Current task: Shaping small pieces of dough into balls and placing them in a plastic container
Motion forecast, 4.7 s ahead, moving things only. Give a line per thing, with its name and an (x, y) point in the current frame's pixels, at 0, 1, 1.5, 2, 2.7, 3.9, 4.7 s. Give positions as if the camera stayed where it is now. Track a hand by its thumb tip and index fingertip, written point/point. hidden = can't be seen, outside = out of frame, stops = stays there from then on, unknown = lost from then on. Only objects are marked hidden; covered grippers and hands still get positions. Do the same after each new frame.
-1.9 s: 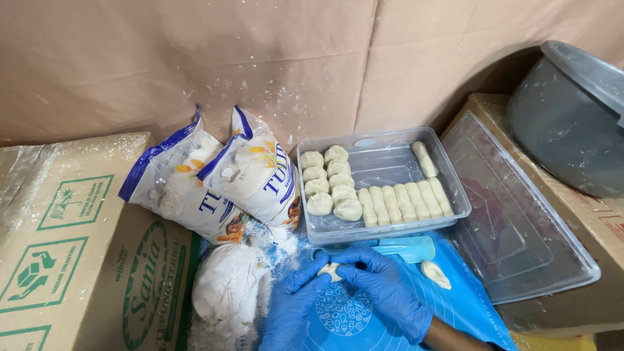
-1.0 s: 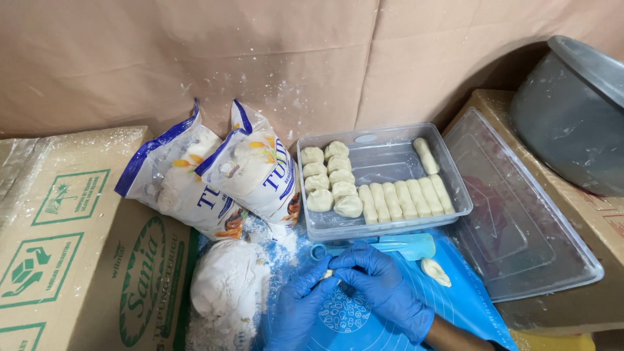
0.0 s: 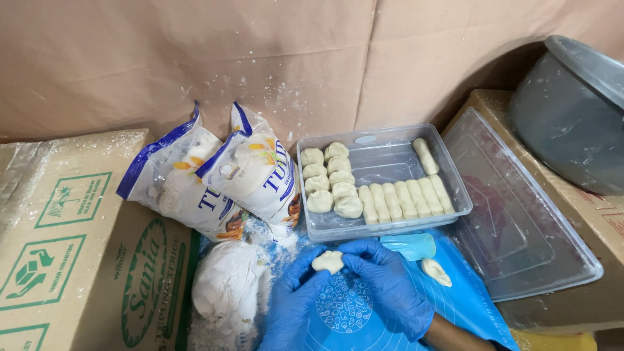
small dough piece, rounded: (328, 261) (324, 272) (327, 273) (331, 279) (321, 263) (326, 269) (329, 262)
left hand: (330, 273)/(320, 247) (336, 278)/(322, 252) (339, 282)/(326, 253) (343, 285)/(327, 253) (332, 275)/(320, 248) stops
right hand: (342, 256)/(339, 248) (334, 268)/(335, 266) (333, 273)/(333, 264) (329, 276)/(327, 278) (337, 270)/(329, 250) (340, 267)/(332, 249) (334, 271)/(331, 243)

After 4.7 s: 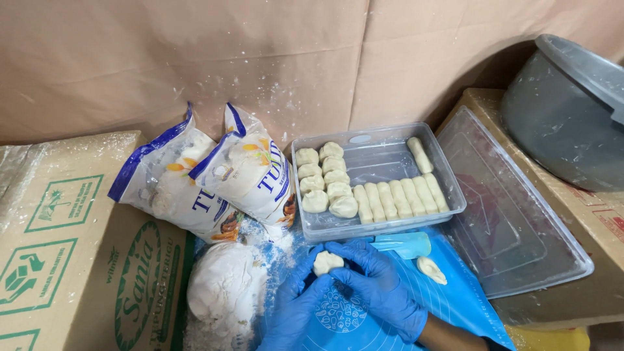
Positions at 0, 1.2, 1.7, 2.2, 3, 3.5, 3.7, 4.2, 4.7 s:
small dough piece, rounded: (327, 262) (318, 260) (322, 260) (328, 259) (325, 262) (326, 262) (328, 264) (332, 266) (334, 242)
left hand: (330, 276)/(320, 248) (324, 270)/(312, 245) (325, 273)/(315, 246) (329, 272)/(320, 247) (323, 270)/(319, 251) (327, 272)/(320, 250) (327, 271)/(319, 249) (333, 274)/(319, 248) (329, 272)/(310, 240)
right hand: (331, 271)/(328, 243) (337, 265)/(333, 246) (335, 267)/(331, 247) (335, 265)/(333, 243) (338, 260)/(335, 243) (325, 277)/(322, 246) (329, 272)/(321, 252) (332, 277)/(325, 255) (337, 246)/(329, 226)

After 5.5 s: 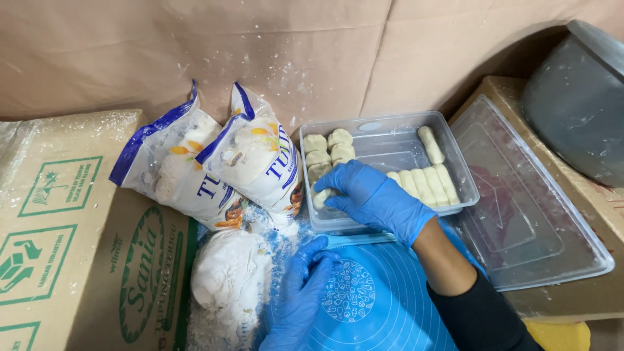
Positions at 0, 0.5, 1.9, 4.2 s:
right hand: (325, 203)/(315, 192) (325, 208)/(316, 194) (336, 163)/(322, 152) unknown

